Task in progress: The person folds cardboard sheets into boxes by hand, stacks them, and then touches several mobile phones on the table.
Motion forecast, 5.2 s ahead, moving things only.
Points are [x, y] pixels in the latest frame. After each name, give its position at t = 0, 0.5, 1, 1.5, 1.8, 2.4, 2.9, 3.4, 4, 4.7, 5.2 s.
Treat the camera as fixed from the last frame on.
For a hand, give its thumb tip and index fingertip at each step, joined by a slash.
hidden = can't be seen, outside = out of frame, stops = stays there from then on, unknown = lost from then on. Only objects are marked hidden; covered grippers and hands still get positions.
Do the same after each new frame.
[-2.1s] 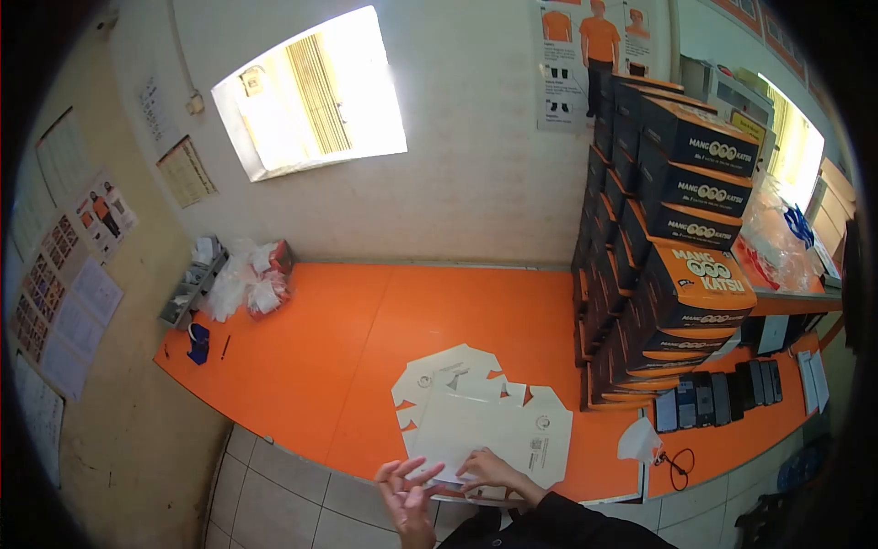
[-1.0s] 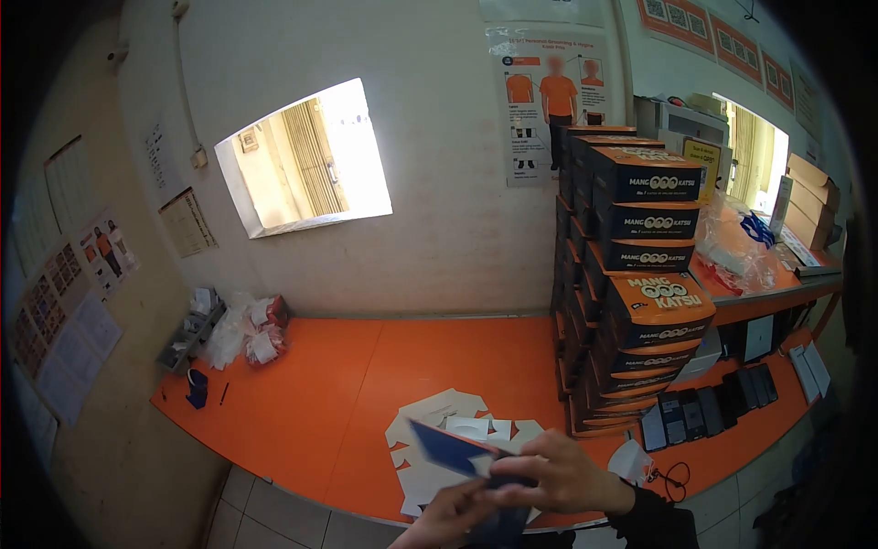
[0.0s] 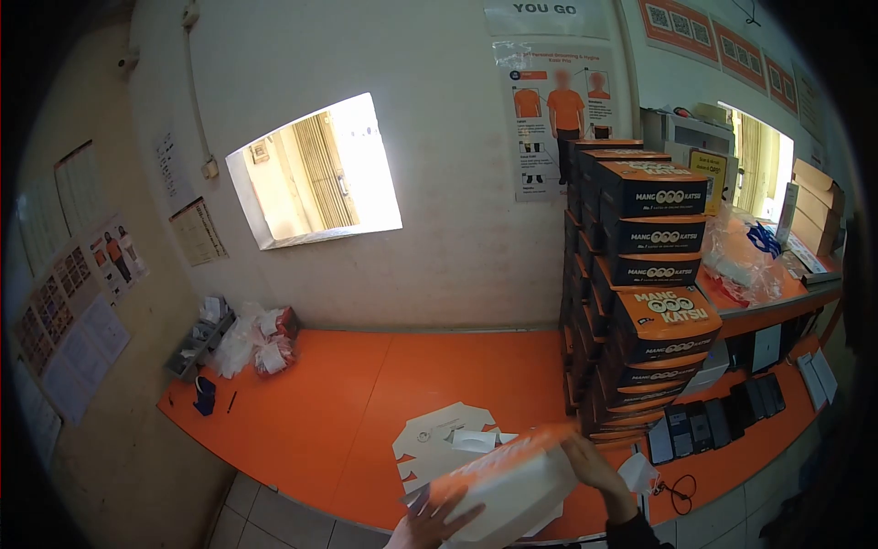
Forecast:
orange and navy foldable cardboard box: [502, 487] [481, 526] [465, 486] [443, 504] [503, 505] [488, 512] [502, 521] [463, 504] [488, 494] [509, 513] [498, 499]
left hand: [465, 521]/[466, 491] [499, 541]/[505, 528] [471, 500]/[469, 489] [487, 506]/[477, 491] outside/[508, 532] outside/[484, 484] [531, 542]/[513, 488] [422, 481]/[453, 472] [453, 485]/[499, 481] [505, 516]/[489, 482] [507, 533]/[456, 492]
right hand: [549, 456]/[548, 440] [516, 515]/[511, 506] [498, 517]/[504, 501] [509, 522]/[513, 513] [540, 514]/[552, 492] [524, 529]/[508, 491] [549, 544]/[522, 533] [517, 544]/[505, 531] [494, 514]/[498, 475] [503, 512]/[515, 481] [498, 547]/[510, 496]

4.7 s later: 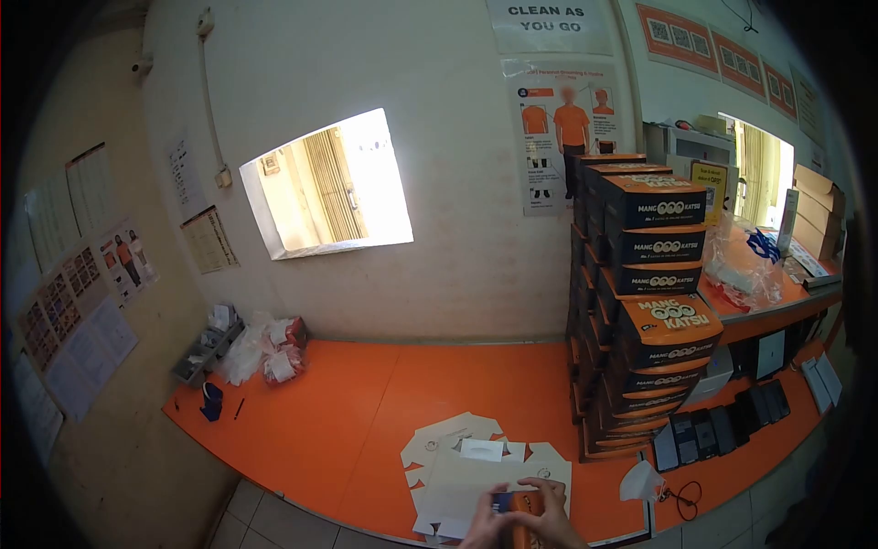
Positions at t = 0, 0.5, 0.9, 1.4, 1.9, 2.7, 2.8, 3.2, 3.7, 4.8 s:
orange and navy foldable cardboard box: [517, 516] [507, 501] [502, 473] [676, 309] [682, 296] stops
orange and navy foldable cardboard box: [488, 483] [488, 483] [488, 483] [488, 483] [497, 492] [518, 501] [522, 500] [481, 489] [420, 510] [472, 535]
left hand: [513, 519]/[497, 486] [516, 535]/[466, 495] [447, 485]/[428, 455] outside/[483, 525] outside/[443, 508] [494, 538]/[508, 517] [498, 536]/[510, 523] [478, 498]/[482, 478] [474, 505]/[441, 482] outside/[516, 539]
right hand: [511, 516]/[523, 485] [506, 548]/[519, 499] [543, 491]/[574, 436] [690, 336]/[673, 298] [473, 538]/[464, 521] [534, 503]/[522, 483] [536, 506]/[526, 488] [516, 519]/[496, 505] [501, 504]/[494, 495] [524, 537]/[517, 530]

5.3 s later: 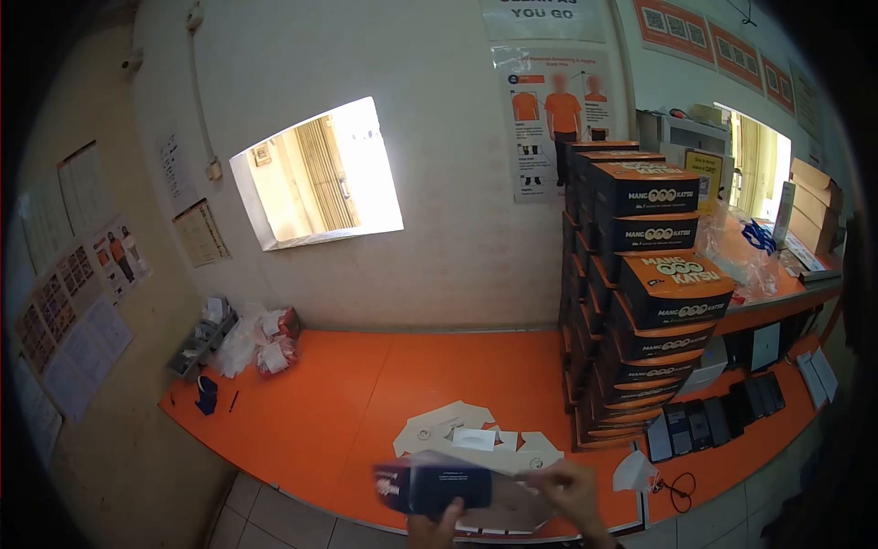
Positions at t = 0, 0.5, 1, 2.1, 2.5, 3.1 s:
orange and navy foldable cardboard box: [453, 491] [456, 466] [483, 520] [472, 489] [492, 480] [523, 519]
left hand: [460, 501]/[442, 476] [472, 488]/[467, 464] outside/[484, 464] [435, 464]/[464, 458] [461, 474]/[503, 468] [512, 515]/[500, 479]
right hand: [526, 486]/[527, 471] [499, 503]/[508, 484] [556, 478]/[518, 482] [517, 529]/[508, 517] [507, 507]/[511, 480] [516, 513]/[527, 478]

